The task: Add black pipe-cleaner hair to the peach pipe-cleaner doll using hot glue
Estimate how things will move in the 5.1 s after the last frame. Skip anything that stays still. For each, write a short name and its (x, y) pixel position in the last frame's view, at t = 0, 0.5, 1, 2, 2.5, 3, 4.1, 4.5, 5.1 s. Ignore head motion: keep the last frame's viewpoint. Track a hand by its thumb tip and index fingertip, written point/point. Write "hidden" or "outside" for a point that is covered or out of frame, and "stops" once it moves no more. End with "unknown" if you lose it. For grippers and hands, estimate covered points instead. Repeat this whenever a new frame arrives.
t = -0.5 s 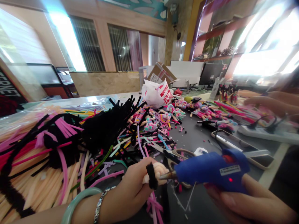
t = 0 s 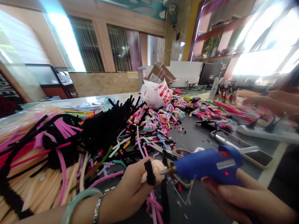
peach pipe-cleaner doll: (155, 172) (153, 174) (152, 175) (157, 179) (158, 178) (157, 176) (149, 164) (141, 160) (138, 150)
blue hot glue gun: hidden (209, 164) (209, 166) (210, 163) (212, 158) (212, 159) (208, 138) (209, 139) (215, 146)
black pipe-cleaner strip: hidden hidden hidden hidden hidden hidden (166, 194) (166, 194) (166, 208)
left hand: (158, 175)/(159, 180) (158, 174)/(157, 185) (160, 176)/(160, 184) (166, 210)/(161, 204) (163, 196)/(154, 211) (163, 194)/(159, 206) (149, 161)/(159, 173) (139, 151)/(152, 158) (143, 149)/(150, 151)

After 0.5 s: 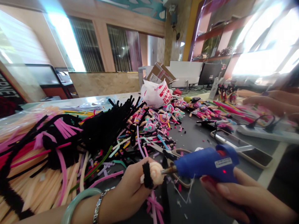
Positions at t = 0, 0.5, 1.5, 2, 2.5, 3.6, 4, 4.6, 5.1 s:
peach pipe-cleaner doll: (153, 174) (152, 175) (157, 179) (158, 178) (157, 176) (149, 164) (141, 160) (138, 150) (143, 148)
blue hot glue gun: (209, 164) (209, 166) (209, 163) (212, 158) (212, 159) (208, 138) (209, 139) (215, 146) (215, 146)
black pipe-cleaner strip: hidden hidden hidden hidden hidden (166, 194) (166, 194) (166, 208) (173, 194)
left hand: (158, 175)/(157, 185) (160, 176)/(160, 184) (166, 210)/(161, 204) (163, 196)/(154, 211) (163, 194)/(159, 206) (149, 161)/(159, 173) (139, 152)/(152, 158) (143, 149)/(150, 151) (147, 155)/(152, 152)
right hand: (212, 182)/(205, 190) (213, 183)/(208, 190) (213, 180)/(204, 188) (208, 169)/(206, 181) (208, 176)/(203, 178) (203, 143)/(208, 149) (211, 151)/(214, 143) (163, 179)/(165, 182) (172, 175)/(173, 183)

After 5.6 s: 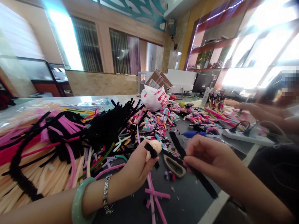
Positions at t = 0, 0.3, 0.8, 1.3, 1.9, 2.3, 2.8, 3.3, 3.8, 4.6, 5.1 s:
peach pipe-cleaner doll: (153, 150) (158, 159) (156, 162) (154, 161) (156, 159) (154, 155) (151, 152) (152, 153) (152, 155) (152, 158) (151, 158)
black pipe-cleaner strip: (192, 164) (191, 175) (190, 178) (193, 179) (193, 177) (185, 173) (174, 166) (165, 162) (160, 162) (157, 163) (154, 161)
left hand: (155, 155)/(161, 152) (157, 163)/(164, 161) (158, 163)/(162, 157) (157, 163)/(160, 146) (155, 160)/(163, 147) (155, 157)/(159, 143) (155, 154)/(155, 140) (161, 159)/(155, 141) (166, 171)/(155, 142) (161, 159)/(157, 146) (159, 155)/(155, 143)
right hand: (183, 158)/(190, 160) (185, 176)/(183, 173) (181, 177)/(177, 176) (178, 175)/(175, 174) (176, 170)/(173, 168) (170, 164)/(173, 162) (162, 159)/(171, 160) (160, 156)/(172, 163) (158, 156)/(172, 163) (156, 156)/(175, 164) (173, 143)/(181, 153)

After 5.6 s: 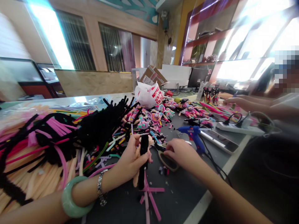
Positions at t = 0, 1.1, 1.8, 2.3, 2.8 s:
peach pipe-cleaner doll: (143, 155) (140, 153) (140, 152) (141, 153) (139, 148)
black pipe-cleaner strip: (144, 158) (142, 157) (141, 156) (142, 157) (141, 153)
black pipe-cleaner strip: (168, 153) (169, 162) (175, 164) (177, 168) (176, 162)
left hand: (150, 150)/(146, 143) (149, 150)/(144, 142) (147, 148)/(142, 141) (149, 151)/(145, 143) (148, 144)/(141, 138)
right hand: (166, 152)/(169, 155) (158, 162)/(156, 161) (170, 164)/(164, 170) (165, 167)/(160, 167) (181, 171)/(174, 172)

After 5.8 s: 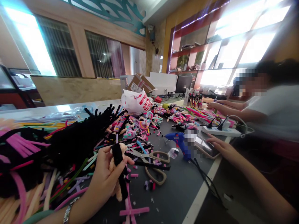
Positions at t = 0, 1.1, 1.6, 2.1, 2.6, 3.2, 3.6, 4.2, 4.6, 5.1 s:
right hand: (210, 142)/(205, 143) (207, 145)/(202, 143) (211, 145)/(205, 137) (211, 147)/(204, 141) (211, 146)/(203, 142) (211, 145)/(206, 137) (211, 144)/(207, 137) (230, 133)/(228, 134) (162, 183)/(156, 172) (162, 174)/(155, 172)

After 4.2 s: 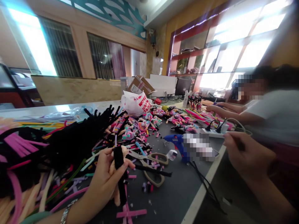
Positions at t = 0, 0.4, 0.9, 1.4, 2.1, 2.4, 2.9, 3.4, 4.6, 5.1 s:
peach pipe-cleaner doll: (119, 167) (120, 168) (118, 168) (118, 167) (117, 166) (117, 165) (120, 170) (120, 177) (126, 180) (126, 183)
black pipe-cleaner strip: (121, 172) (122, 174) (120, 175) (120, 174) (119, 172) (119, 172) (119, 175) (122, 177) (127, 181) (127, 183)
black pipe-cleaner strip: (152, 170) (152, 170) (150, 171) (153, 167) (152, 160) (161, 144) (151, 162) (145, 172) (134, 174) (132, 179)
left hand: (127, 161)/(119, 153) (126, 162)/(121, 154) (126, 160)/(120, 153) (127, 161)/(119, 153) (126, 159)/(119, 152) (125, 159)/(119, 153) (122, 173)/(118, 159) (119, 182)/(117, 168) (118, 181)/(125, 172) (120, 180)/(128, 172)
right hand: (227, 136)/(226, 137) (160, 184)/(154, 173) (160, 176)/(153, 173) (148, 174)/(152, 172) (142, 170)/(141, 166) (159, 138)/(161, 143) (141, 145)/(146, 161) (138, 169)/(144, 187) (139, 182)/(135, 183) (139, 186)/(134, 186)

